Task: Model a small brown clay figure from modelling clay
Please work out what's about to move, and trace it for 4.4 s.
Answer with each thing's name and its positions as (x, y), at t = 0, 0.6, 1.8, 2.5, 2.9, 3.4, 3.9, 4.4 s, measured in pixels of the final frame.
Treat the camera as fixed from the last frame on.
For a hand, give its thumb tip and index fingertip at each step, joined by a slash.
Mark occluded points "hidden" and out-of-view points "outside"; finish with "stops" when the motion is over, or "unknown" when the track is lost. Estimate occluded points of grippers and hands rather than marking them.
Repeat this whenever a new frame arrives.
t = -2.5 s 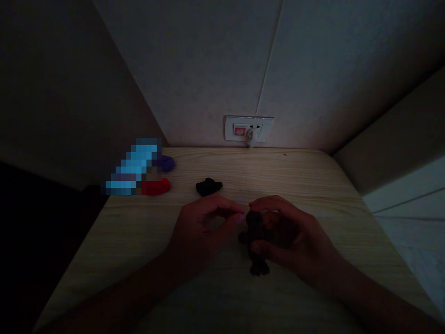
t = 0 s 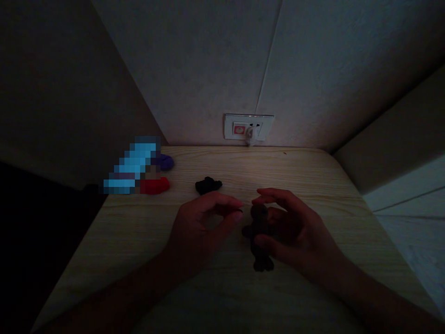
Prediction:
tiny brown clay piece: (240, 210) (240, 213) (244, 216) (242, 213) (251, 227) (256, 241) (260, 239) (258, 237)
left hand: (238, 213)/(242, 209) (241, 215)/(240, 213) (242, 219)/(249, 214) (239, 216)/(245, 212) (253, 230)/(249, 226) (262, 247)/(259, 243) (257, 244)/(260, 239) (257, 240)/(261, 239)
right hand: (257, 242)/(261, 196) (255, 243)/(260, 197) (252, 249)/(252, 205) (251, 237)/(252, 208) (262, 232)/(260, 212) (262, 246)/(255, 243) (265, 244)/(262, 244) (266, 244)/(262, 244)

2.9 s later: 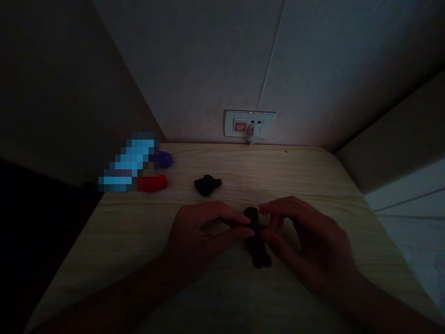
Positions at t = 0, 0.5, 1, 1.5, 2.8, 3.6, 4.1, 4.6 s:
tiny brown clay piece: (251, 226) (256, 241) (260, 240) (259, 237) (250, 226) (251, 226) (252, 228) (259, 241)
left hand: (253, 230)/(250, 226) (263, 248)/(260, 244) (258, 245)/(260, 240) (258, 240)/(262, 240) (250, 231)/(252, 229) (251, 230)/(252, 229) (255, 234)/(255, 235) (258, 243)/(263, 243)
right hand: (262, 231)/(260, 211) (263, 247)/(256, 244) (265, 245)/(263, 244) (267, 245)/(263, 245) (268, 257)/(251, 235) (270, 257)/(251, 234) (268, 250)/(251, 237) (266, 246)/(259, 241)

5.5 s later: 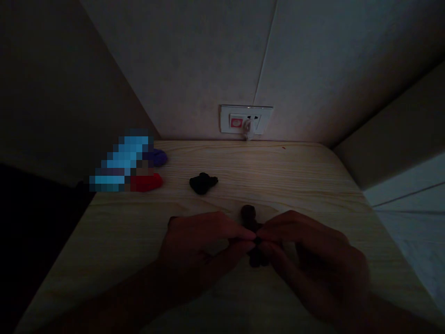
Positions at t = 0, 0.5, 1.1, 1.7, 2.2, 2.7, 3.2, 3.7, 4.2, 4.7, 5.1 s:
tiny brown clay piece: (257, 240) (257, 240) (257, 242) (251, 235) (249, 233) (249, 233) (249, 235) (258, 246) (260, 247) (259, 245) (254, 241)
left hand: (254, 245)/(257, 244) (258, 244)/(258, 241) (258, 248)/(260, 244) (253, 240)/(254, 238) (248, 238)/(251, 236) (245, 237)/(250, 236) (248, 240)/(256, 238) (260, 253)/(262, 246) (261, 253)/(265, 247) (260, 250)/(265, 247) (264, 257)/(261, 237)
right hand: (263, 244)/(257, 245) (263, 245)/(256, 244) (264, 246)/(259, 244) (266, 251)/(251, 242) (266, 259)/(247, 240) (264, 264)/(244, 241) (267, 262)/(245, 241) (264, 250)/(258, 250) (266, 249)/(262, 252) (262, 245)/(261, 250) (263, 246)/(259, 250)

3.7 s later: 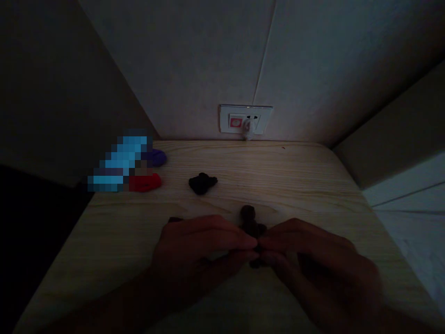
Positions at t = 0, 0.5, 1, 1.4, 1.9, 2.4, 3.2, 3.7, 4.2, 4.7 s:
brown clay figure: (253, 234) (253, 234) (253, 234) (253, 234) (253, 234) (252, 245) stops
tiny brown clay piece: (258, 248) (259, 248) (259, 246) (254, 242) (241, 214) (244, 216) (245, 218) (246, 219) (244, 221) hidden
left hand: (259, 255)/(262, 248) (261, 255)/(265, 249) (259, 252)/(265, 249) (264, 258)/(261, 239) (237, 216)/(239, 215) (241, 218)/(244, 217) (240, 221)/(245, 220) stops
right hand: (264, 251)/(257, 252) (266, 251)/(262, 254) (262, 246)/(260, 252) (263, 247)/(259, 252) (257, 218)/(258, 195) (248, 232)/(247, 211) (249, 235)/(247, 214) stops

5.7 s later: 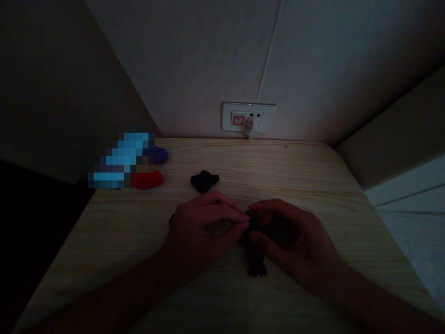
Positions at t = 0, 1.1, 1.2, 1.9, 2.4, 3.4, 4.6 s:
brown clay figure: (254, 243) (255, 254) (255, 253) (255, 253) (255, 250) stops

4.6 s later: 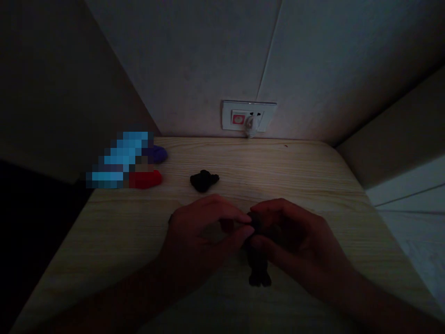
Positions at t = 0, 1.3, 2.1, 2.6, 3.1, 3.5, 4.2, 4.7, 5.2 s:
brown clay figure: (257, 249) (265, 268) (258, 260) (258, 260) (259, 260) (259, 260) (256, 253) (255, 251) (258, 260)
left hand: (249, 227)/(250, 224) (248, 229)/(255, 226) (253, 238)/(245, 225) (254, 238)/(239, 227) (246, 234)/(246, 224) (249, 233)/(254, 233) (246, 236)/(246, 236) (243, 233)/(246, 234) (248, 233)/(252, 232)
right hand: (250, 241)/(251, 216) (256, 248)/(254, 221) (252, 253)/(250, 225) (252, 254)/(252, 227) (253, 249)/(252, 222) (252, 251)/(251, 221) (249, 249)/(249, 225) (249, 249)/(249, 227) (250, 250)/(250, 222)

